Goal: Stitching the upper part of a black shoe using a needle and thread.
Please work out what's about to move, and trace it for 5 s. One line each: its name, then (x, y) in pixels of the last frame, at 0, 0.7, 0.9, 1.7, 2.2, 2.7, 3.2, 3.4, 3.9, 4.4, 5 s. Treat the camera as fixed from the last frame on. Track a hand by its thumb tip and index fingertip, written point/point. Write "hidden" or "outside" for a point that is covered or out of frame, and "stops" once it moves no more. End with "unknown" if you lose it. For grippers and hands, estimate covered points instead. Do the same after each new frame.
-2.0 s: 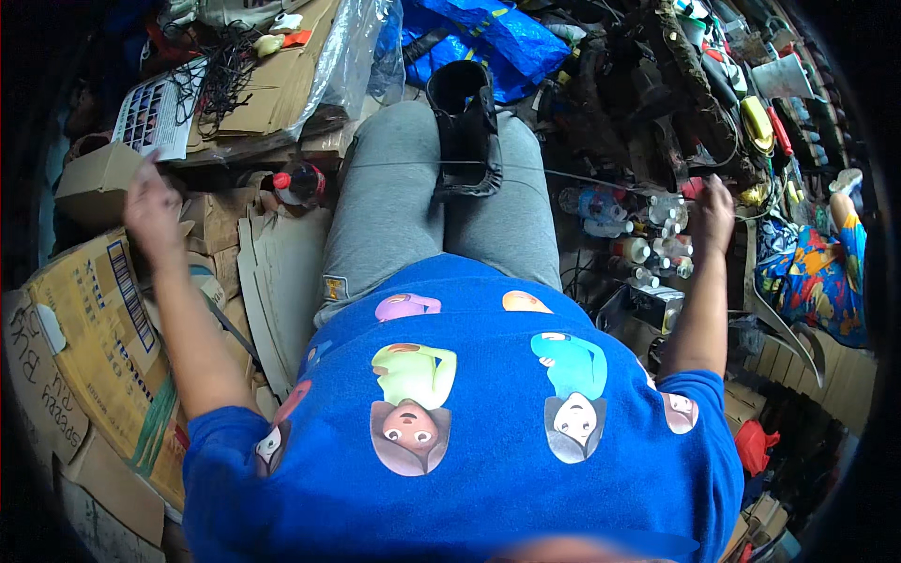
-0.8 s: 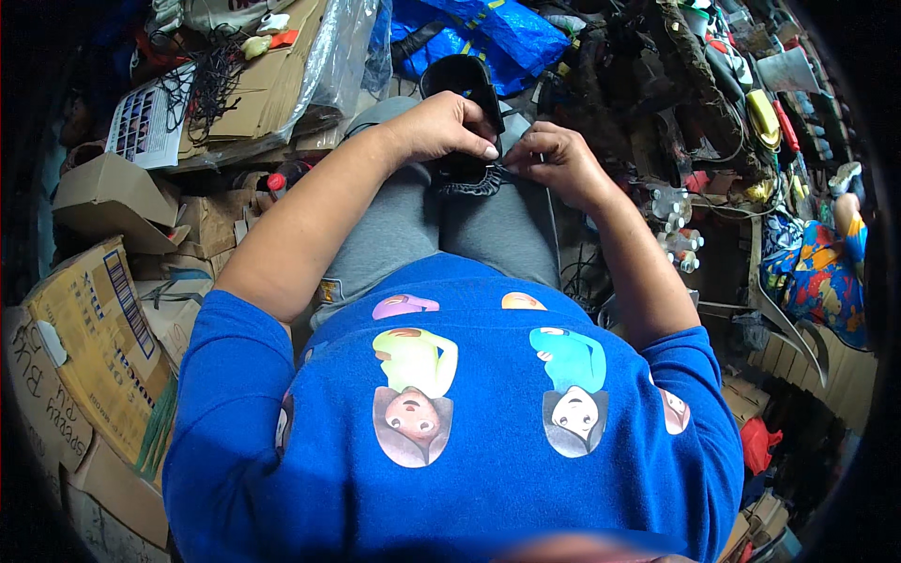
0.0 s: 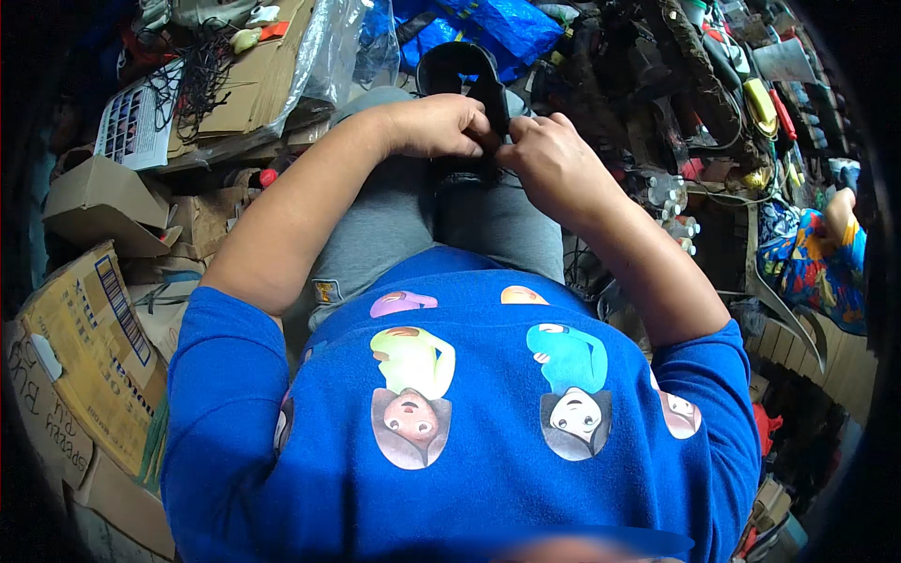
stitching needle (hook awl): (546, 146) (584, 143) (580, 150) hidden hidden hidden (516, 153) stops
black thread: (497, 166) (446, 155) (468, 140) (381, 131) (383, 129) (385, 120) (514, 149) (537, 169) (537, 170) (534, 165) (503, 146)
left hand: (473, 159)/(490, 155) (397, 178)/(395, 155) (392, 96)/(386, 122) (473, 202)/(479, 165) (463, 192)/(484, 163) (465, 181)/(463, 167) (475, 124)/(472, 78) (486, 133)/(474, 94) (482, 137)/(492, 126) (489, 133)/(501, 126) (487, 134)/(501, 129)
right hand: (521, 160)/(513, 163) (619, 133)/(598, 126) (588, 151)/(577, 149) (516, 148)/(528, 142) (539, 180)/(561, 189) (528, 173)/(551, 177) (546, 168)/(527, 152) (541, 166)/(522, 149) (542, 167)/(525, 151) (542, 165)/(522, 148) (537, 164)/(516, 147)

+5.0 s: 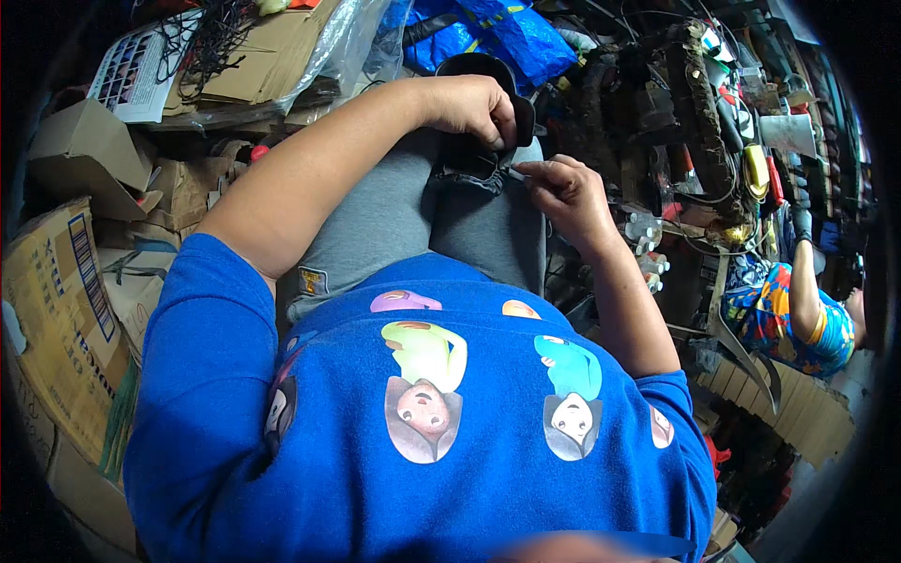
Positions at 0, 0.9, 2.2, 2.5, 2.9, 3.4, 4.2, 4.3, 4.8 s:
stitching needle (hook awl): (515, 175) (512, 165) (505, 168) stops
black thread: (507, 166) (509, 162) (475, 158) (486, 158) (488, 159) (492, 160) (488, 149) (486, 149) (495, 162)
left hand: (494, 151)/(507, 149) (498, 152)/(506, 146) (445, 160)/(458, 154) (452, 155)/(472, 151) (454, 156)/(474, 152) (457, 158)/(480, 157) (453, 137)/(470, 138) (452, 135)/(468, 138) (479, 163)/(472, 151)
right hand: (537, 190)/(520, 169) (532, 176)/(516, 162) (527, 190)/(507, 169) (530, 175)/(510, 162) (528, 175)/(508, 164) (530, 177)/(508, 164) (515, 166)/(501, 155) (510, 166)/(497, 155) (504, 171)/(498, 160)

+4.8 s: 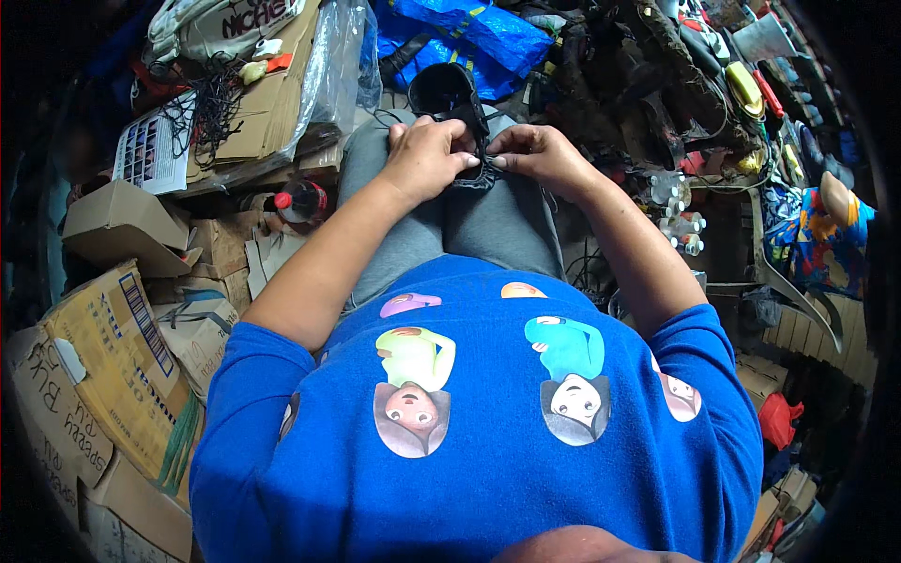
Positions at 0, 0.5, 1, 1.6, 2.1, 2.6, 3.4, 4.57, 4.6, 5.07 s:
stitching needle (hook awl): (493, 156) (512, 154) (541, 122) (529, 141) (535, 98) (582, 144) (498, 159) (548, 164) (555, 170) (549, 150)
black thread: (486, 158) (492, 157) (516, 133) (476, 160) (486, 144) (432, 158) (529, 174) (490, 152) (482, 155) (492, 152)
left hand: (471, 162)/(463, 153) (447, 162)/(448, 154) (470, 156)/(472, 151) (396, 174)/(406, 166) (377, 115)/(392, 130) (390, 141)/(383, 104) (476, 153)/(486, 145) (438, 164)/(442, 125) (429, 172)/(435, 134) (410, 84)/(410, 126)
right hand: (496, 163)/(488, 155) (511, 165)/(513, 159) (549, 128)/(551, 120) (544, 167)/(540, 164) (592, 79)/(572, 79) (590, 144)/(581, 130) (509, 167)/(501, 155) (560, 151)/(552, 152) (582, 145)/(569, 149) (552, 154)/(551, 157)

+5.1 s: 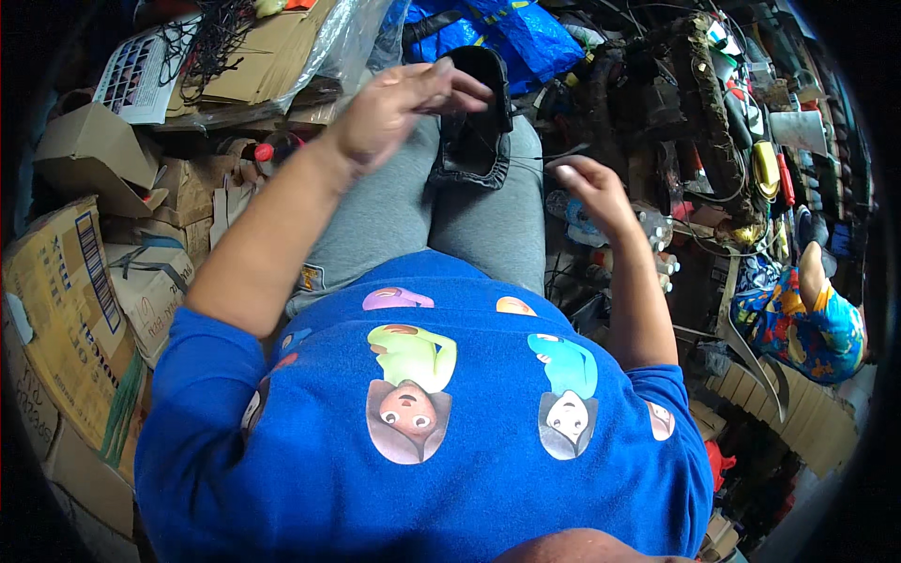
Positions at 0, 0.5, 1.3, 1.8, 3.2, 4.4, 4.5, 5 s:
stitching needle (hook awl): (560, 166) (569, 202) (564, 194) (560, 186) (511, 161) (505, 170) (499, 163) (501, 164)
black thread: (507, 156) (529, 148) (516, 145) (529, 190) (534, 142) (482, 150) (488, 158) (485, 157)
left hand: (449, 62)/(433, 107) (410, 43)/(402, 55) (495, 146)/(496, 125) (473, 163)/(495, 135) (497, 150)/(516, 144) (435, 153)/(457, 143) (451, 153)/(475, 149) (443, 152)/(463, 148)
right hand: (563, 172)/(559, 173) (604, 175)/(576, 166) (506, 173)/(518, 175) (572, 207)/(567, 191) (525, 174)/(518, 163) (522, 198)/(505, 172) (532, 184)/(509, 164) (525, 177)/(506, 164)

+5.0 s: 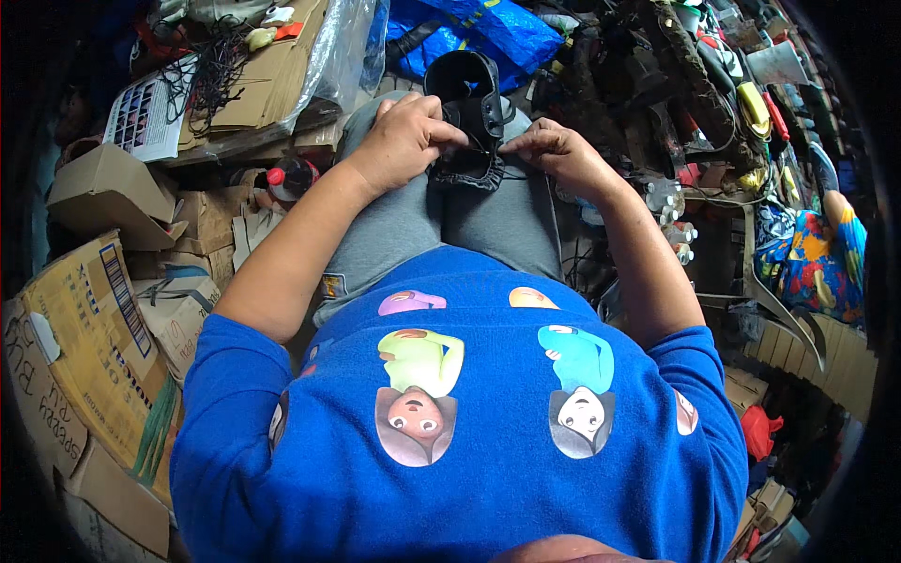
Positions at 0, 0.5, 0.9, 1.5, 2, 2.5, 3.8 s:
stitching needle (hook awl): (498, 152) (499, 149) (521, 150) hidden hidden hidden (503, 145)
black thread: (481, 148) (490, 147) (492, 150) (456, 130) (467, 141) (457, 137) (477, 140)
left hand: (442, 150)/(460, 143) (453, 143)/(472, 140) (449, 143)/(451, 124) (407, 110)/(407, 101) (440, 115)/(419, 107) (448, 97)/(422, 118) (453, 146)/(460, 133)
right hand: (523, 161)/(503, 152) (522, 163)/(500, 149) (527, 156)/(516, 143) (546, 169)/(560, 167) (582, 130)/(582, 152) (576, 123)/(574, 145) (523, 162)/(506, 140)

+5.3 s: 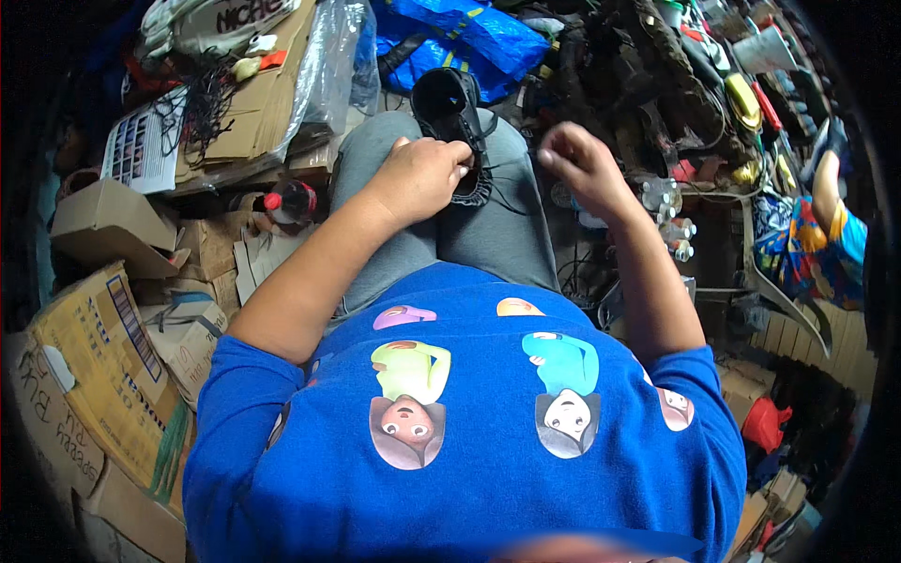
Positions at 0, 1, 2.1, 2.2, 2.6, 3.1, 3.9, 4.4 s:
stitching needle (hook awl): (543, 152) (561, 115) (492, 164) (490, 165) (491, 165) (518, 159) (562, 151) (549, 189)
black thread: (507, 183) (501, 166) (526, 178) (525, 177) (526, 181) (504, 173) (464, 159) (507, 162)
left hand: (462, 170)/(460, 165) (401, 122)/(406, 128) (466, 164)/(456, 138) (474, 164)/(468, 150) (462, 163)/(474, 157) (456, 174)/(469, 169) (373, 151)/(355, 158) (343, 81)/(360, 108)
right hand: (539, 159)/(547, 155) (593, 105)/(580, 103) (512, 161)/(507, 155) (510, 162)/(505, 156) (504, 176)/(495, 165) (503, 176)/(500, 178) (597, 141)/(579, 150) (564, 176)/(550, 191)

